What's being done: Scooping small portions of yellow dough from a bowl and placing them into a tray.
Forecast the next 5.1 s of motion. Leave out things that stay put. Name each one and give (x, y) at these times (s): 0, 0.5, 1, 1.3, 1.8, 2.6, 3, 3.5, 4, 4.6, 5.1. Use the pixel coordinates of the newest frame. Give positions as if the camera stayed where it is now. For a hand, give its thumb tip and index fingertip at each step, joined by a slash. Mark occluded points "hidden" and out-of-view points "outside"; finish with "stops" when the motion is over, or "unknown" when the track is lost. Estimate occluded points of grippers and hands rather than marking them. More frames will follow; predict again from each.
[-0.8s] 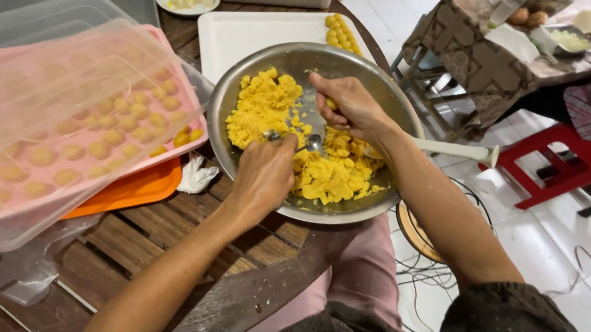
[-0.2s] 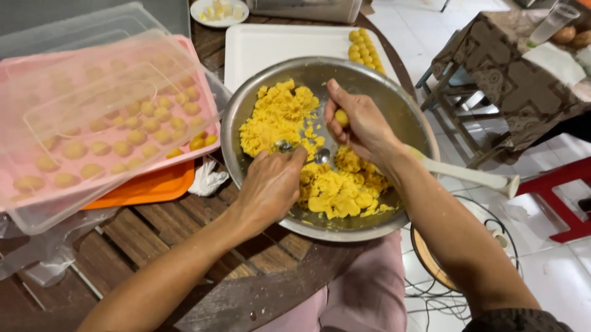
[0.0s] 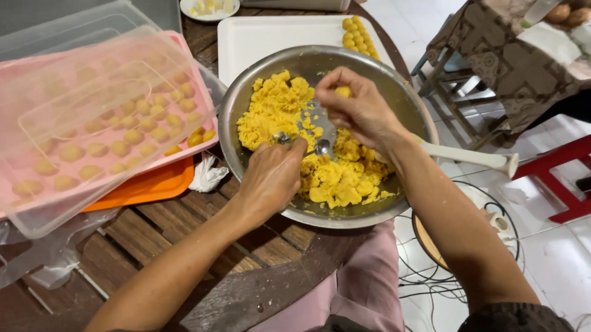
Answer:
small yellow dough ball: (344, 92) (344, 96) (343, 80) (339, 91) (343, 98) (321, 103) (324, 104) (318, 107) (319, 109) (328, 98) (334, 89)
small metal measuring spoon: (319, 148) (318, 152) (320, 151) (320, 151) (321, 150) (320, 148) (313, 149) (307, 147) (312, 148) (322, 151) (316, 127)
left hand: (287, 176)/(301, 161) (290, 172)/(299, 164) (285, 166)/(302, 156) (285, 165)/(300, 165) (285, 166)/(301, 163) (289, 173)/(300, 158) (286, 168)/(292, 163) (287, 162)/(292, 159) (290, 164)/(294, 160) (292, 167)/(301, 157) (295, 144)/(298, 148)
right hand: (320, 90)/(320, 92) (330, 54)/(333, 101) (339, 48)/(326, 86) (326, 59)/(327, 93) (325, 61)/(336, 100) (311, 88)/(307, 99) (311, 89)/(309, 101) (308, 96)/(307, 107) (307, 97)/(306, 110) (303, 92)/(317, 121) (319, 77)/(323, 89)

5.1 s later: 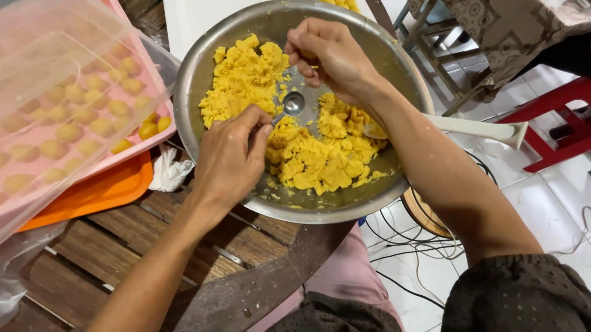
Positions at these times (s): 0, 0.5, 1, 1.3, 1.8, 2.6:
small yellow dough ball: (309, 55) (302, 69) (298, 72) (310, 70) (319, 86) (327, 65)
small metal measuring spoon: (290, 106) (291, 108) (295, 108) (309, 117) (330, 136) (313, 151)
left hand: (268, 129)/(271, 133) (269, 129)/(273, 134) (274, 130)/(276, 134) (287, 139)/(288, 144) (306, 160)/(307, 166) (290, 164)/(290, 174)
right hand: (288, 40)/(295, 55) (280, 45)/(286, 78) (281, 58)/(278, 67) (294, 46)/(294, 74) (302, 69)/(305, 93) (310, 31)/(307, 67)

